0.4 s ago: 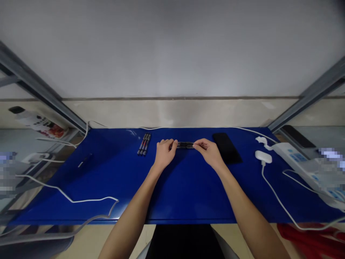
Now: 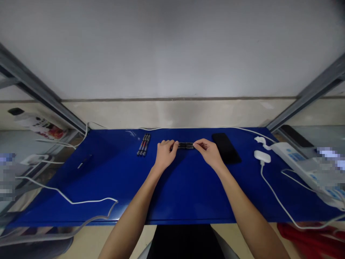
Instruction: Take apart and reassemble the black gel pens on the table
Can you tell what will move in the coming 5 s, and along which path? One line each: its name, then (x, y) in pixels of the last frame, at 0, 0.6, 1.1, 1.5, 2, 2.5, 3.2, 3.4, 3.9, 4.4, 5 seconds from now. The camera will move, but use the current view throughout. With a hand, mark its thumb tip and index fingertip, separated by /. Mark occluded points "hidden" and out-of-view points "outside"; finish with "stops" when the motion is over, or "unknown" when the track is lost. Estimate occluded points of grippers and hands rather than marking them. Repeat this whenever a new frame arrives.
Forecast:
black gel pen: (185, 145) (185, 145) (179, 144) (180, 144) (181, 144) (187, 144) (188, 145) (187, 144) (189, 145) (181, 140) (194, 147)
black pen cap: (191, 145) (192, 144) (200, 145) (198, 139) (196, 140) (191, 144) (192, 145) (190, 144) hidden hidden hidden
left hand: (177, 142)/(174, 151) (181, 145)/(180, 150) (176, 142)/(176, 148) (177, 142)/(175, 147) (177, 143)/(176, 148) (187, 149)/(187, 147) (188, 150)/(189, 145) (186, 149)/(187, 147) (190, 152)/(192, 147) (184, 143)/(184, 145) (190, 148)/(190, 154)
right hand: (195, 144)/(194, 146) (190, 148)/(193, 143) (202, 147)/(204, 149) (201, 140)/(201, 139) (201, 139)/(200, 138) (193, 144)/(195, 154) (193, 144)/(198, 155) (191, 146)/(194, 153) (195, 143)/(202, 153) (190, 146)/(188, 143) (205, 136)/(199, 141)

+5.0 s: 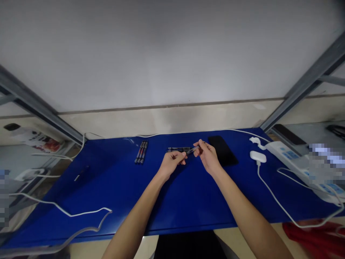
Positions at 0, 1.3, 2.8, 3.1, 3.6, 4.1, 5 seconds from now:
left hand: (186, 152)/(187, 159) (189, 154)/(193, 164) (178, 147)/(192, 157) stops
right hand: (200, 140)/(195, 146) (211, 138)/(208, 150) (212, 142)/(213, 148) stops

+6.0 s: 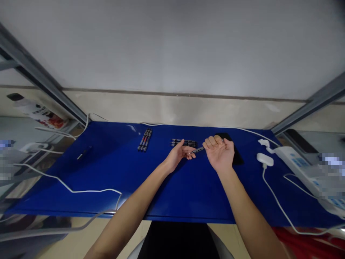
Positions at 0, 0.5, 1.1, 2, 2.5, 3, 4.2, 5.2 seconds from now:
black gel pen: (200, 150) (199, 149) (200, 150) (199, 149) (198, 151) (199, 150) (197, 146) (180, 140)
left hand: (184, 140)/(196, 151) (184, 140)/(196, 151) (184, 140)/(196, 151) (184, 140)/(196, 151) (184, 140)/(197, 152) (193, 146)/(197, 155) (200, 160)/(195, 164) (180, 137)/(182, 138)
right hand: (224, 138)/(222, 146) (223, 139)/(222, 146) (223, 138)/(222, 146) (223, 137)/(222, 146) (222, 137)/(221, 146) (224, 134)/(219, 144) (196, 142)/(193, 151) (186, 151)/(181, 150)

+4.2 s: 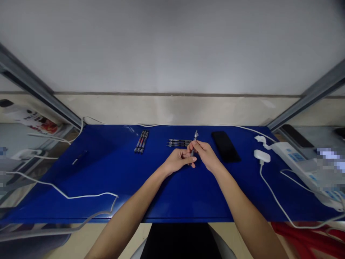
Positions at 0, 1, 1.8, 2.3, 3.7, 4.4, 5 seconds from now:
black gel pen: (194, 145) (177, 140) (158, 136) (150, 138) stops
left hand: (197, 159)/(192, 163) (176, 137)/(178, 138) (158, 137)/(157, 135) (151, 140)/(148, 142) (150, 138)/(145, 140) (148, 140)/(147, 141) (147, 140)/(146, 141)
right hand: (192, 141)/(190, 151) (183, 150)/(178, 150) (186, 148)/(182, 139) (189, 146)/(185, 141) (190, 145)/(187, 138) (189, 145)/(185, 142) (189, 145)/(185, 144)

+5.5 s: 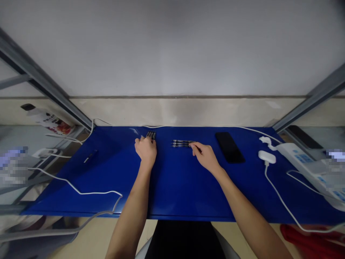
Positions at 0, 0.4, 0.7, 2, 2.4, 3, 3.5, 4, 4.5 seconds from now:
left hand: (152, 140)/(151, 142) (153, 140)/(151, 142) (152, 140)/(151, 142) (151, 140)/(148, 140) (151, 140)/(148, 140) (158, 136)/(154, 135) (169, 139)/(167, 139) (171, 140)/(169, 140) (174, 141)/(172, 141)
right hand: (193, 145)/(189, 149) (193, 146)/(189, 148) (193, 145)/(189, 148) (193, 146)/(189, 148) (194, 145)/(191, 149) (215, 139)/(224, 135) (220, 143)/(233, 139) (219, 142)/(236, 137) (236, 141)/(240, 141)

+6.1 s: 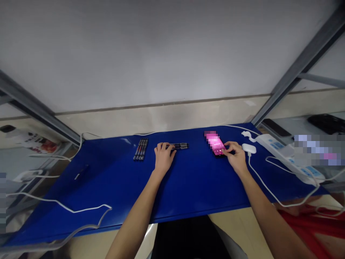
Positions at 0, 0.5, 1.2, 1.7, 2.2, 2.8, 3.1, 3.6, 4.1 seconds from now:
black gel pen: (177, 148) (177, 148) (177, 148) (178, 146) (177, 143) (180, 148) (182, 152) stops
left hand: (174, 151)/(174, 148) (174, 150)/(174, 149) (175, 151)/(175, 149) (175, 149)/(176, 147) (176, 147)/(175, 144) (180, 152)/(180, 150) (181, 153)/(179, 155) stops
right hand: (223, 150)/(228, 154) (227, 150)/(231, 154) (222, 147)/(220, 146) (234, 145)/(224, 148) (234, 146)/(224, 144) (185, 151)/(180, 148) (185, 154)/(181, 154) (187, 151)/(187, 154) (188, 151)/(186, 143)

